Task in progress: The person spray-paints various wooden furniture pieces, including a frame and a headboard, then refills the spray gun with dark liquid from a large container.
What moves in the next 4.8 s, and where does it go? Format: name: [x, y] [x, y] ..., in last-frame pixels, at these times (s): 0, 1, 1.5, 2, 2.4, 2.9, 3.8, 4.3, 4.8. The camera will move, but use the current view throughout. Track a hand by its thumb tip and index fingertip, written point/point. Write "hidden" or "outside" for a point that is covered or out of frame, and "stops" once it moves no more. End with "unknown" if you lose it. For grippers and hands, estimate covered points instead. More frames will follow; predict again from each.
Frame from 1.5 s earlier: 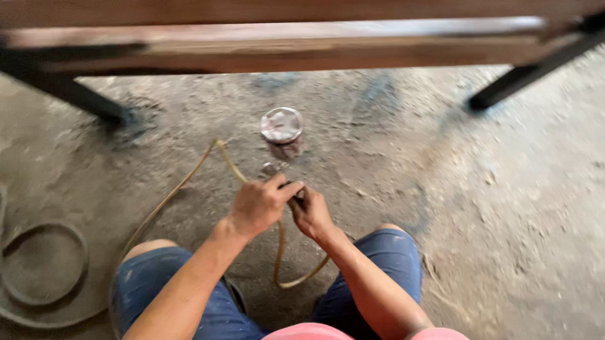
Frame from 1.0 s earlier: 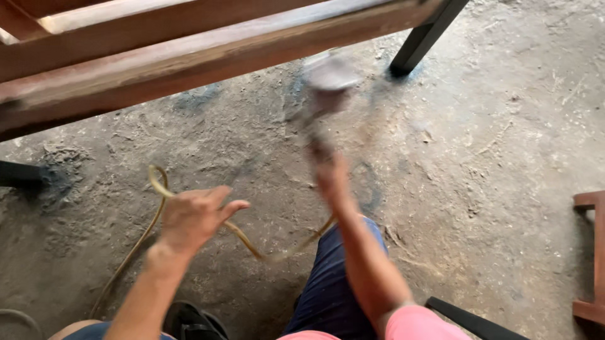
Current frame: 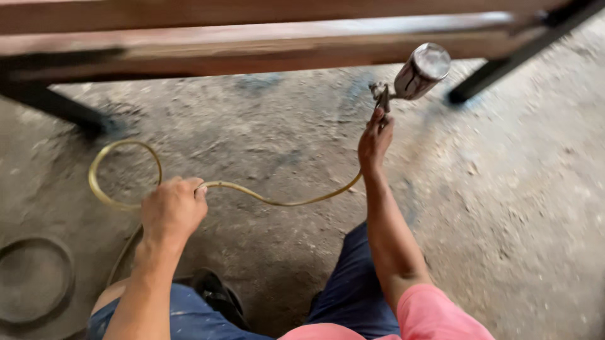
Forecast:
metal spray gun with paint cup: [408, 83] [133, 84] [79, 82] [245, 78] [352, 83] [474, 87] [498, 73] [327, 73] [178, 71]
long yellow air hose: [210, 184] [46, 249] [60, 240] [117, 198] [249, 174] [309, 183] [299, 173] [177, 176] [48, 229]
left hand: [204, 188]/[199, 185] [98, 217]/[94, 220] [110, 214]/[113, 222] [165, 180]/[162, 184] [242, 170]/[236, 170] [307, 186]/[303, 182] [298, 179]/[290, 178] [172, 177]/[163, 163] [106, 201]/[102, 193]
right hand: [380, 108]/[375, 119] [130, 123]/[146, 127] [81, 122]/[97, 119] [237, 118]/[246, 121] [331, 118]/[337, 124] [441, 110]/[435, 120] [466, 92]/[456, 98] [304, 104]/[309, 116] [169, 112]/[184, 120]

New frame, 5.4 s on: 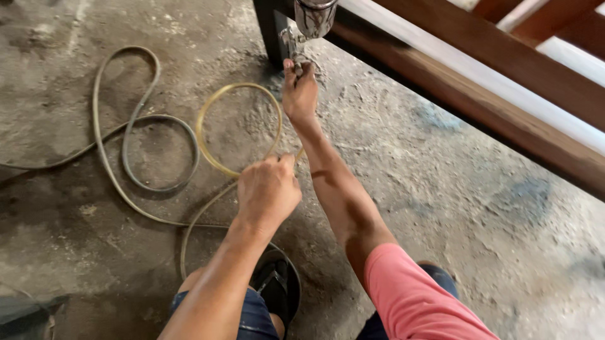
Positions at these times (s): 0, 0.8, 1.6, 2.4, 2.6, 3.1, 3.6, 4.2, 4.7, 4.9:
metal spray gun with paint cup: [310, 25] [524, 172] outside outside [595, 205] [438, 99] [319, 31] [461, 106] outside outside
long yellow air hose: [236, 175] [353, 189] [487, 258] [462, 254] [427, 219] [276, 174] [232, 174] [291, 172] [446, 224] [477, 251]
left hand: [290, 174]/[288, 168] [396, 208]/[393, 202] [477, 257]/[480, 248] [460, 260]/[459, 247] [426, 220]/[427, 209] [341, 187]/[337, 175] [299, 172]/[293, 165] [358, 182]/[350, 169] [444, 223]/[443, 213] [468, 248]/[476, 241]
right hand: [290, 62]/[298, 68] [480, 189]/[471, 196] outside outside/[588, 259] [538, 213]/[517, 217] [399, 125]/[396, 136] [297, 70]/[308, 73] [416, 136]/[414, 143] [551, 224]/[541, 229] [597, 256]/[582, 259]

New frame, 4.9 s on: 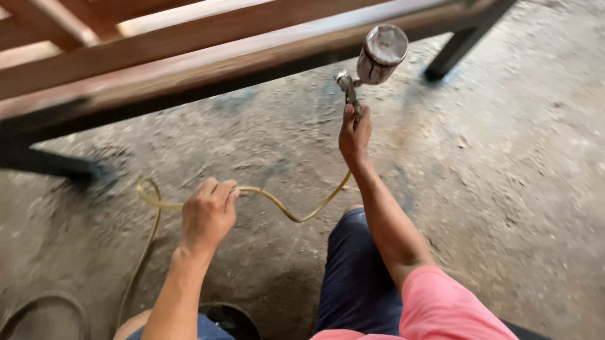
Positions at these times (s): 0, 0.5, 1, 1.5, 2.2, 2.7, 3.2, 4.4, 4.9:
metal spray gun with paint cup: [372, 70] [498, 43] [481, 36] [272, 80] [77, 118] outside [131, 99] [453, 40] [545, 21]
long yellow air hose: [243, 189] [271, 193] [260, 196] [151, 212] outside outside [29, 276] [289, 186] [332, 166]
left hand: [236, 193]/[233, 184] [264, 201]/[263, 189] [255, 203]/[250, 195] [152, 216]/[140, 209] [48, 266]/[37, 264] [24, 276]/[17, 277] [95, 226]/[84, 225] [287, 190]/[281, 184] [329, 171]/[321, 171]
right hand: [348, 106]/[351, 113] [459, 68]/[453, 78] [441, 62]/[436, 69] [260, 117]/[267, 127] [78, 161]/[101, 162] [8, 180]/[34, 176] [133, 144]/[151, 146] [420, 74]/[415, 84] [507, 43]/[499, 52]

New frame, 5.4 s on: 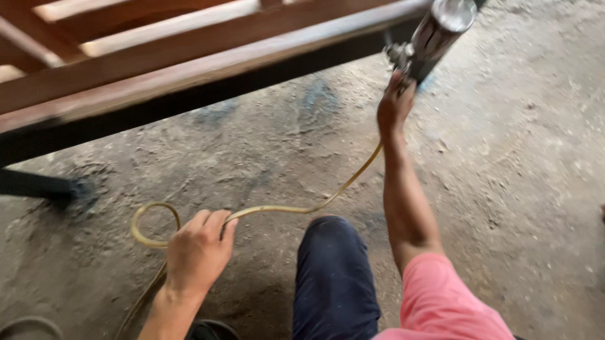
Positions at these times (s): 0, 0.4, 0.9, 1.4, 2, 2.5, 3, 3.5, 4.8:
metal spray gun with paint cup: [425, 44] [282, 80] [114, 121] outside [86, 121] [191, 99] [294, 73] [402, 51] [273, 71]
long yellow air hose: [241, 213] [133, 236] outside outside [13, 307] [63, 271] [190, 212] [253, 203] [166, 232]
left hand: [234, 222]/[227, 217] [125, 243]/[115, 243] [64, 276]/[61, 276] [23, 299]/[19, 301] [67, 266]/[65, 265] [126, 234]/[120, 236] [186, 214]/[176, 212] [248, 208]/[242, 208] [162, 235]/[154, 236]
right hand: [397, 76]/[393, 84] [264, 117]/[271, 124] [111, 164]/[128, 167] outside/[25, 198] [90, 167]/[110, 166] [183, 140]/[195, 144] [276, 113]/[285, 118] [376, 86]/[375, 95] [262, 112]/[268, 118]

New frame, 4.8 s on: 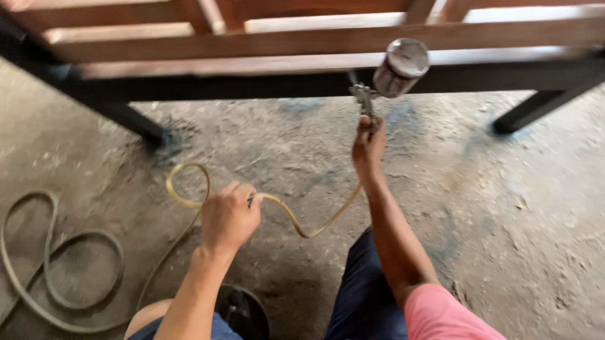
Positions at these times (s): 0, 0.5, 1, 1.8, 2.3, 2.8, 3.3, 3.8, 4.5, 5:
metal spray gun with paint cup: [389, 82] [267, 78] [183, 81] [369, 81] [472, 81] outside [568, 99] [294, 82] [116, 93] [346, 96]
long yellow air hose: [263, 195] [131, 220] [128, 221] [251, 184] [271, 185] [333, 199] [312, 197] [144, 211] [99, 228] [195, 187]
left hand: [259, 197]/[252, 195] [191, 204]/[183, 204] [183, 200]/[179, 203] [249, 182]/[241, 181] [266, 184]/[259, 183] [323, 205]/[325, 198] [306, 201]/[298, 196] [212, 201]/[200, 200] [159, 206]/[149, 209] [250, 188]/[241, 187]
right hand: [365, 117]/[366, 123] [249, 115]/[260, 122] [185, 120]/[198, 122] [342, 117]/[350, 125] [432, 113]/[429, 127] [568, 103]/[560, 111] [523, 118]/[507, 130] [277, 119]/[281, 128] [124, 127]/[142, 125] [326, 132]/[331, 137]

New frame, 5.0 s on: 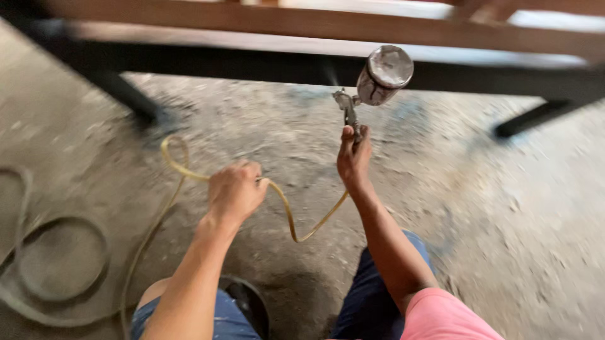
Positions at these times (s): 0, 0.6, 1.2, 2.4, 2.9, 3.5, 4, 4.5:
metal spray gun with paint cup: [372, 91] outside [391, 96] hidden hidden [20, 100] outside [44, 30]
long yellow air hose: [208, 178] [361, 206] [220, 199] hidden hidden hidden outside outside
left hand: [268, 182]/[257, 180] [355, 213]/[353, 205] [285, 201]/[277, 205] unknown
right hand: [348, 127]/[351, 132] [573, 137]/[564, 138] [382, 132]/[374, 137] unknown

